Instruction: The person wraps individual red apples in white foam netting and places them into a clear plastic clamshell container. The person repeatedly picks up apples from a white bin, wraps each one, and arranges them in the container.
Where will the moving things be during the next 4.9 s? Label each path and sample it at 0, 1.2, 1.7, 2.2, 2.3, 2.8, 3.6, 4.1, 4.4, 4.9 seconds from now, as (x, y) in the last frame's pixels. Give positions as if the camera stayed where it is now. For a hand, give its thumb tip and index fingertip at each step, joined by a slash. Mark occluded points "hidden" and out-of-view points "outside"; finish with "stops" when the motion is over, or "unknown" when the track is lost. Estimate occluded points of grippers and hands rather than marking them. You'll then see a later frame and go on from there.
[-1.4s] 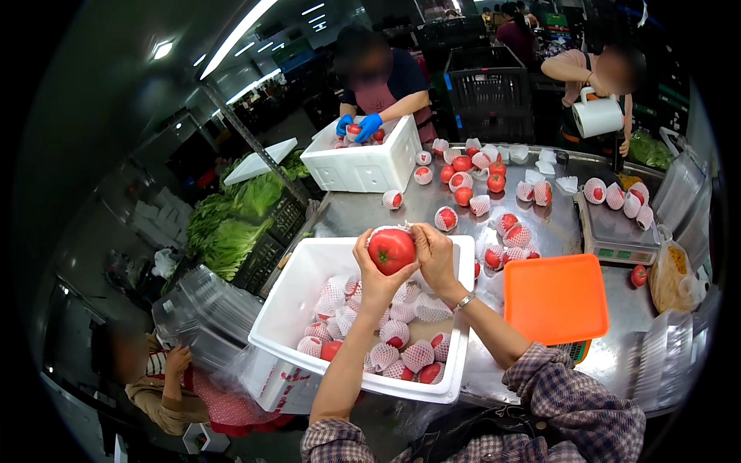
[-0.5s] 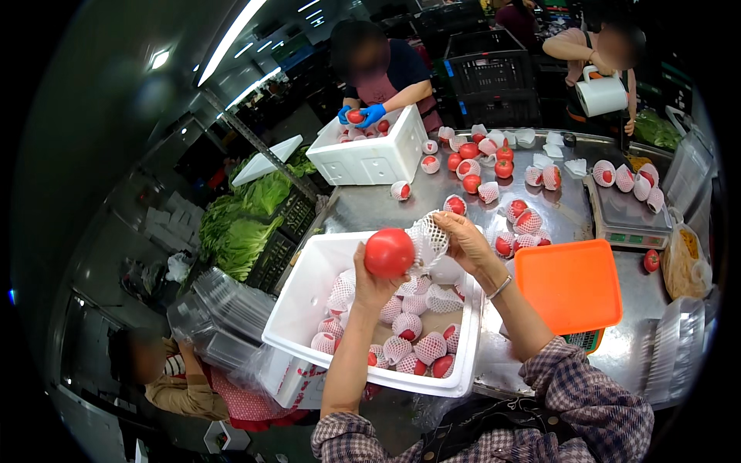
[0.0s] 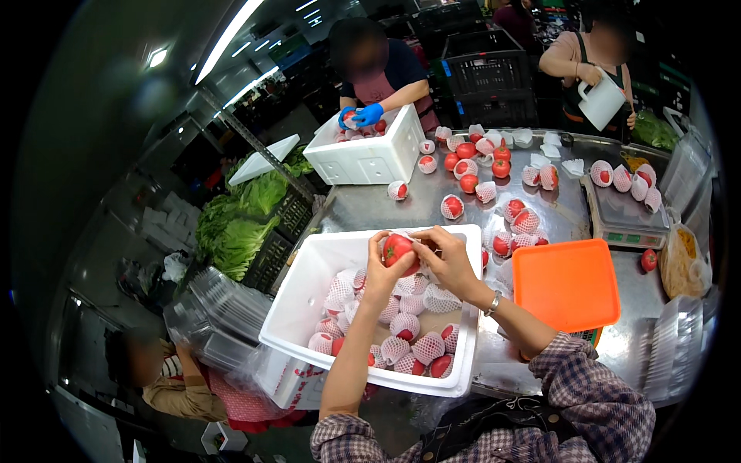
red tomato: (399, 253) (435, 227) (515, 208) (469, 210) stops
white foam net: (411, 243) (439, 233) (514, 213) (470, 211) stops
red tomato: hidden hidden hidden (384, 310) (386, 308) (376, 297) (401, 237) (401, 235) (408, 240) (401, 239)
white foam net: hidden hidden hidden (384, 310) (386, 308) (375, 295) (399, 232) (416, 236) (433, 238) (447, 203)
left hand: (406, 252)/(390, 234) (406, 247)/(386, 229) (410, 280)/(410, 276) (403, 308)/(378, 288) (401, 310)/(374, 290) (385, 296)/(372, 282) (409, 239)/(398, 223) (382, 226)/(407, 224) (387, 229)/(415, 228) (379, 231)/(410, 228)
right hand: (415, 249)/(417, 241) (429, 252)/(438, 209) (507, 210)/(514, 183) (426, 273)/(429, 262) (425, 273)/(428, 263) (417, 269)/(423, 262) (421, 228)/(417, 221) (440, 214)/(427, 219) (450, 212)/(441, 217) (469, 200)/(457, 188)

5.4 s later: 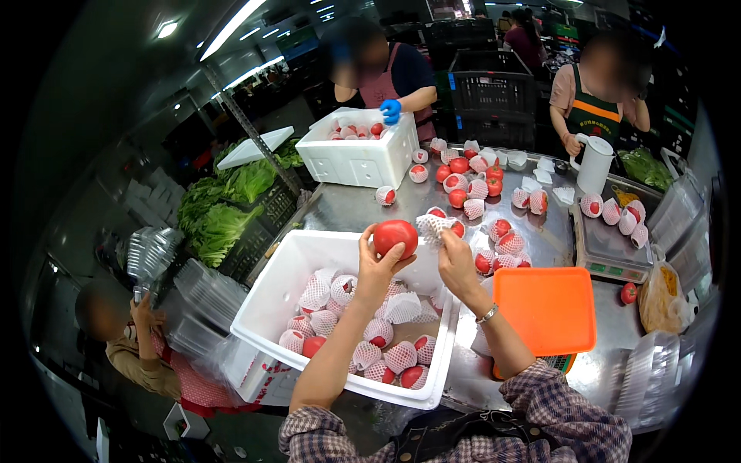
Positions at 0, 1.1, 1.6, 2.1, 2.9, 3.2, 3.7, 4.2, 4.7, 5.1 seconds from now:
red tomato: (395, 240) (411, 252) (432, 250) (428, 248) (428, 244) (432, 243) (441, 259) (443, 273) (431, 269) (425, 266)
white foam net: (433, 229) hidden (410, 258) (420, 246) (427, 252) (431, 251) (443, 270) (449, 279) (434, 272) (425, 267)
left hand: (402, 247)/(382, 226) (422, 271)/(402, 232) (402, 249)/(417, 249) (414, 262)/(413, 253) (390, 238)/(396, 234) (406, 247)/(409, 239) (414, 250)/(426, 249) (424, 272)/(422, 268) (414, 261)/(410, 255) (424, 257)/(433, 249)
right hand: (445, 246)/(437, 237) (431, 238)/(413, 243) (457, 234)/(428, 236) (418, 264)/(435, 227) (428, 260)/(432, 221) (440, 259)/(440, 218) (449, 290)/(449, 222) (456, 296)/(447, 236) (433, 295)/(439, 239) (430, 291)/(434, 236)

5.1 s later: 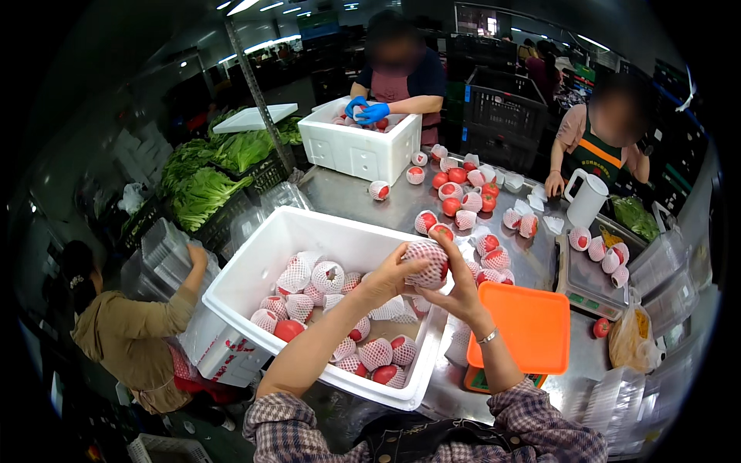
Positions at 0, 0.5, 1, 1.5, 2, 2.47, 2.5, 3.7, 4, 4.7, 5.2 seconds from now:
red tomato: (425, 264) (416, 253) (435, 249) (502, 246) (544, 275) stops
white foam net: (425, 264) (415, 256) (435, 250) (502, 246) (545, 275) stops
red tomato: hidden hidden (353, 284) (365, 281) (372, 279) (391, 241) (391, 240) (375, 232) (380, 230) (390, 232) (400, 226)
white foam net: hidden hidden (353, 284) (365, 281) (372, 279) (391, 230) (387, 232) (438, 216) (404, 226) (413, 221) (397, 242)
left hand: (423, 255)/(428, 249) (391, 229)/(422, 245) (412, 241)/(408, 225) (380, 285)/(368, 267) (378, 282)/(362, 267) (385, 234)/(382, 232) (391, 241)/(380, 229) (371, 229)/(369, 220) (390, 249)/(363, 206) (398, 255)/(381, 216) (371, 237)/(361, 227)
right hand: (422, 290)/(437, 236) (431, 260)/(438, 242) (429, 267)/(440, 228) (495, 255)/(507, 234) (482, 241)/(488, 223) (399, 239)/(403, 222) (402, 234)/(403, 221) (433, 216)/(428, 220) (385, 240)/(390, 224) (410, 227)/(399, 219) (419, 222)/(402, 220)

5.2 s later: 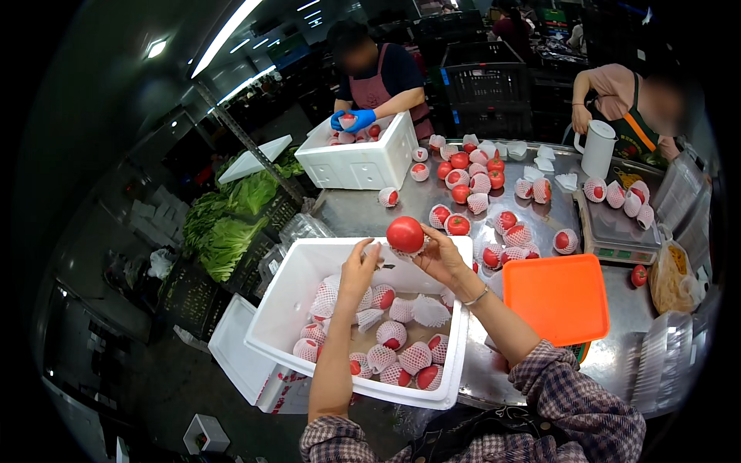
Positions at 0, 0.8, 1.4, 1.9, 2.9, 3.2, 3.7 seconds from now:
red tomato: (405, 234) (394, 245) (394, 250) (396, 251) (345, 249) (280, 416) hidden
white foam net: (406, 250) (417, 237) (410, 262) (409, 263) hidden hidden hidden
left hand: (383, 250)/(373, 243) (392, 252)/(385, 233) (391, 252)/(386, 239) (394, 254)/(386, 241) (342, 250)/(346, 240) (272, 414)/(275, 404) outside
right hand: (424, 225)/(409, 226) (411, 235)/(406, 236) (410, 239)/(398, 245) (413, 238)/(399, 247) (412, 250)/(418, 253) (401, 269)/(423, 262) (407, 298)/(416, 291)

